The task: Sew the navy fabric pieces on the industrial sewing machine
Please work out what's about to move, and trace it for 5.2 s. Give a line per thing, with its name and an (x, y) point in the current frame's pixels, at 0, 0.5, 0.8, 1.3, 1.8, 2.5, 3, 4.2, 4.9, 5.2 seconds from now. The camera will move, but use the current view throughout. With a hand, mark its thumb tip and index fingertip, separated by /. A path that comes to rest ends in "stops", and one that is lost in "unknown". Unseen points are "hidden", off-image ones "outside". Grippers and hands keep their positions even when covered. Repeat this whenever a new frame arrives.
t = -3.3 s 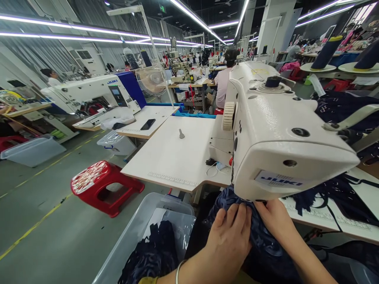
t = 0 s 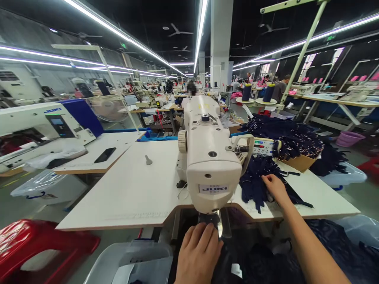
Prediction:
navy patterned garment: (232, 259) (219, 260) (221, 260) (220, 258) (217, 262) (219, 260) (216, 259) (223, 260) (225, 259) (230, 256)
narrow navy strap: (265, 180) (259, 209) (236, 218) (231, 215) (216, 219) (216, 218) (216, 219) (216, 219) hidden hidden
left hand: (219, 241)/(219, 232) (210, 241)/(216, 232) (207, 240)/(212, 231) (210, 241)/(218, 232) (209, 235)/(213, 228) (212, 236)/(217, 230) (212, 240)/(219, 232) (214, 242)/(219, 230) (216, 236)/(216, 222) (217, 235)/(216, 222)
right hand: (261, 172)/(263, 178) (259, 211)/(255, 209) (232, 221)/(238, 232) (228, 215)/(232, 231) (215, 214)/(216, 206) (217, 214)/(218, 210) (219, 209)/(217, 208) (218, 208)/(216, 200) (218, 203)/(212, 196) (216, 201)/(209, 197)

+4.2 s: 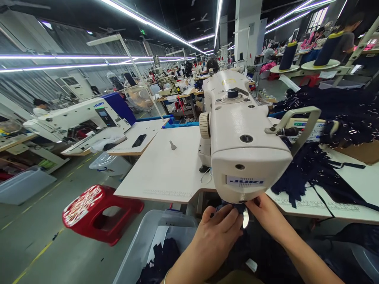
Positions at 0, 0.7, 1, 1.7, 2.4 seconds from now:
navy patterned garment: (250, 248) (251, 248) (257, 246) (256, 241) (252, 245)
left hand: (239, 229)/(245, 219) (242, 224)/(242, 211) (243, 224)/(242, 210) (245, 221)/(242, 207) (252, 233)/(240, 209)
right hand: (244, 196)/(241, 188) (243, 191)/(236, 183) (241, 189)/(233, 184) (236, 188)/(232, 183) (235, 189)/(233, 188)

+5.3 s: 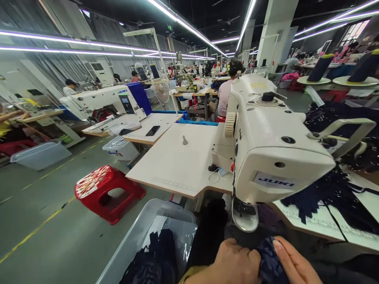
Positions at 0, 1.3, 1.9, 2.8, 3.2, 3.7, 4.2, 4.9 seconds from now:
navy patterned garment: (269, 262) (257, 244) (256, 243) (282, 247) (254, 246) (247, 229) (253, 238) (255, 239)
left hand: (260, 273)/(250, 263) (245, 224)/(251, 212) (247, 221)/(250, 210) (262, 247)/(256, 213) (210, 221)/(223, 204) (227, 218)/(239, 206) (240, 227)/(245, 220) (241, 227)/(249, 216)

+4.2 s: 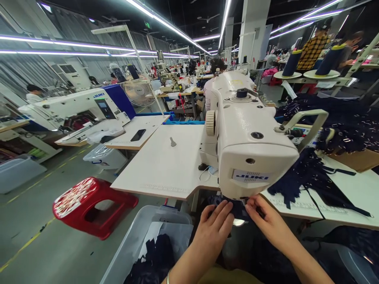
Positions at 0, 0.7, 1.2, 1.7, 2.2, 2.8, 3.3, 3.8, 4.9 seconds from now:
left hand: (229, 224)/(234, 216) (230, 224)/(238, 212) (231, 224)/(239, 213) (230, 225)/(239, 214) (228, 227)/(236, 211) stops
right hand: (247, 205)/(246, 204) (245, 205)/(236, 198) (247, 209)/(245, 202) (247, 208)/(238, 198) (244, 204)/(235, 197) (243, 200)/(240, 207) (243, 199)/(241, 208) (244, 201)/(243, 210) (244, 201)/(243, 210)

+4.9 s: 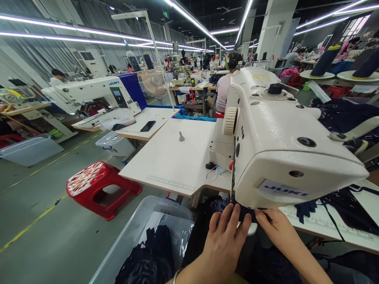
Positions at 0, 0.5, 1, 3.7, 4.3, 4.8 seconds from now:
navy patterned garment: (255, 238) (255, 237) (254, 236) (255, 267) (257, 277) (261, 280)
left hand: (242, 232)/(249, 217) (243, 232)/(249, 216) (239, 231)/(244, 215) (255, 235)/(249, 238) (249, 245)/(251, 233) (250, 245)/(251, 244)
right hand: (255, 209)/(252, 217) (254, 208)/(252, 218) (254, 206)/(249, 215) (267, 248)/(258, 237) (270, 252)/(253, 233) (264, 248)/(254, 239)

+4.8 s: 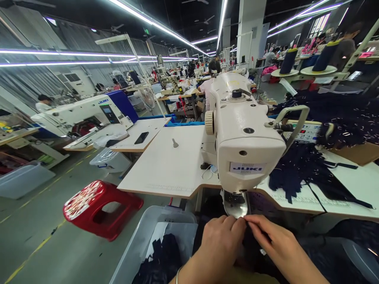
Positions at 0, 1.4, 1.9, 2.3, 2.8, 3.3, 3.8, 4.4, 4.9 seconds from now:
navy patterned garment: (252, 252) (245, 247) (249, 250) (249, 250) (252, 254) (253, 254) (254, 251) (242, 228) (251, 228)
narrow navy strap: hidden (245, 228) (260, 226) (257, 224) (256, 229) (268, 235) (262, 232) (244, 198) (242, 200)
left hand: (241, 226)/(243, 226) (246, 236)/(245, 235) (247, 239)/(246, 244) (248, 242)/(250, 239) (247, 239)/(250, 239) (250, 246)/(250, 236) (250, 244)/(249, 243) (233, 217)/(243, 208) (239, 223)/(245, 212)
right hand: (252, 226)/(244, 220) (251, 230)/(246, 237) (251, 230)/(249, 231) (251, 229)/(249, 232) (251, 238)/(251, 235) (256, 244)/(259, 251) (255, 240)/(255, 242) (240, 201)/(245, 201) (244, 190)/(242, 190)

